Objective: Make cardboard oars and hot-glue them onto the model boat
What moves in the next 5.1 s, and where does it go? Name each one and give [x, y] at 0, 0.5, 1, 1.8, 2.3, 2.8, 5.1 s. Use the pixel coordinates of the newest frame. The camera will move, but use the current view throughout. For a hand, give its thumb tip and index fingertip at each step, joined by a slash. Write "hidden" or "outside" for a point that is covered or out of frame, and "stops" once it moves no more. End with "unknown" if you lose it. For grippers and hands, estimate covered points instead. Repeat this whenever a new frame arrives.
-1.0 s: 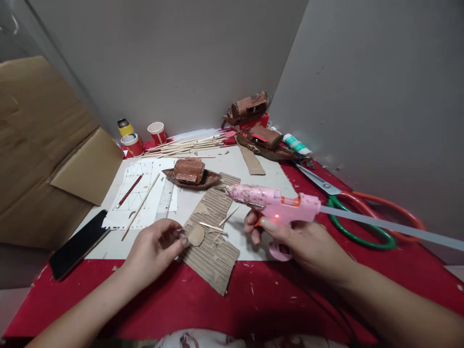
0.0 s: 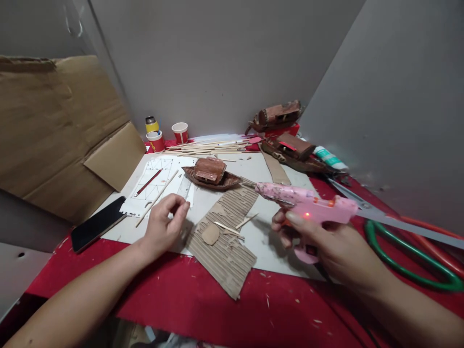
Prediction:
pink hot glue gun: [312, 207] [310, 204] [311, 200] [316, 198] [306, 210] [313, 216] hidden
left hand: [187, 206]/[186, 215] [174, 198]/[170, 215] [155, 177]/[151, 171] [178, 191]/[174, 187] [212, 237]/[209, 230] [229, 230]/[220, 222] [219, 228]/[216, 226]
right hand: [283, 212]/[273, 226] [281, 211]/[275, 220] [286, 206]/[276, 217] [286, 203]/[281, 218] [280, 216]/[276, 230] [282, 221]/[283, 242] unknown

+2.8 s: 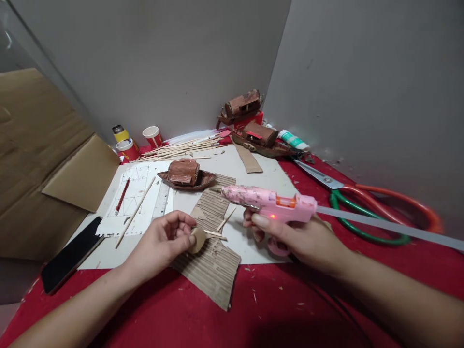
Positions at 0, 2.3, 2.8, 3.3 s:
pink hot glue gun: [276, 206] hidden hidden [269, 250]
left hand: [202, 237]/[195, 228] [193, 236]/[193, 232] stops

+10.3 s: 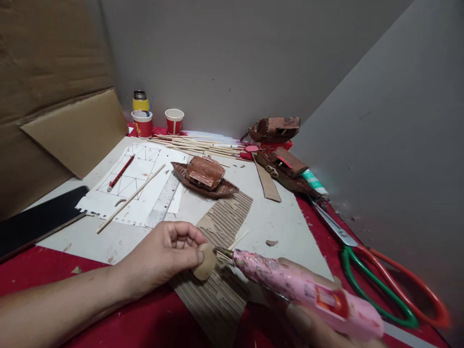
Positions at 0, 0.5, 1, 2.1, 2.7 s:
pink hot glue gun: hidden hidden [292, 294] [308, 270] [296, 283]

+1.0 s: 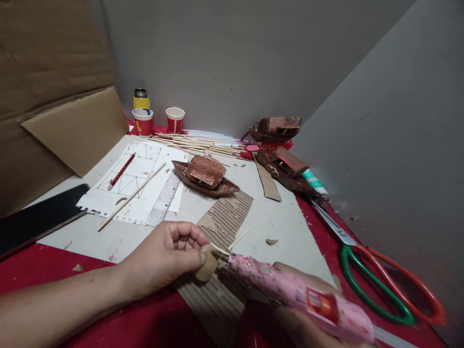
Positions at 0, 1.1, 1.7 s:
pink hot glue gun: [294, 292] [310, 268] [297, 281]
right hand: [263, 301]/[254, 308] [299, 266]/[288, 312] [276, 290]/[243, 262]

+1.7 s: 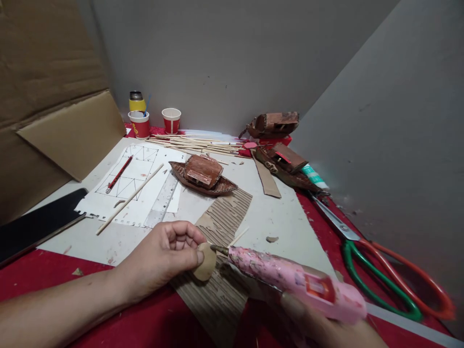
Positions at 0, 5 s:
small oval cardboard piece: [205, 262] [204, 276]
left hand: [216, 257]/[205, 248] [209, 268]/[208, 262]
right hand: [272, 289]/[240, 262] [291, 269]/[294, 319]

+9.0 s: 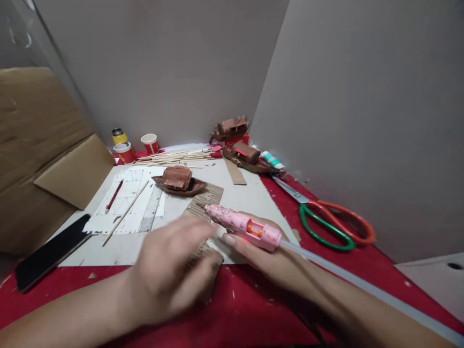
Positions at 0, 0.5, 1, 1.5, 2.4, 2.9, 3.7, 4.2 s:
pink hot glue gun: [235, 233] [233, 239] [232, 234] [238, 245] [230, 246] [234, 252] [236, 246] [238, 251]
small oval cardboard piece: [186, 246] [186, 244] [184, 245] [185, 237] stops
left hand: [209, 259]/[223, 237] [187, 251]/[179, 246] [181, 248]/[184, 236] [190, 234]/[185, 229] [192, 227]/[185, 228] [191, 232]/[184, 229] stops

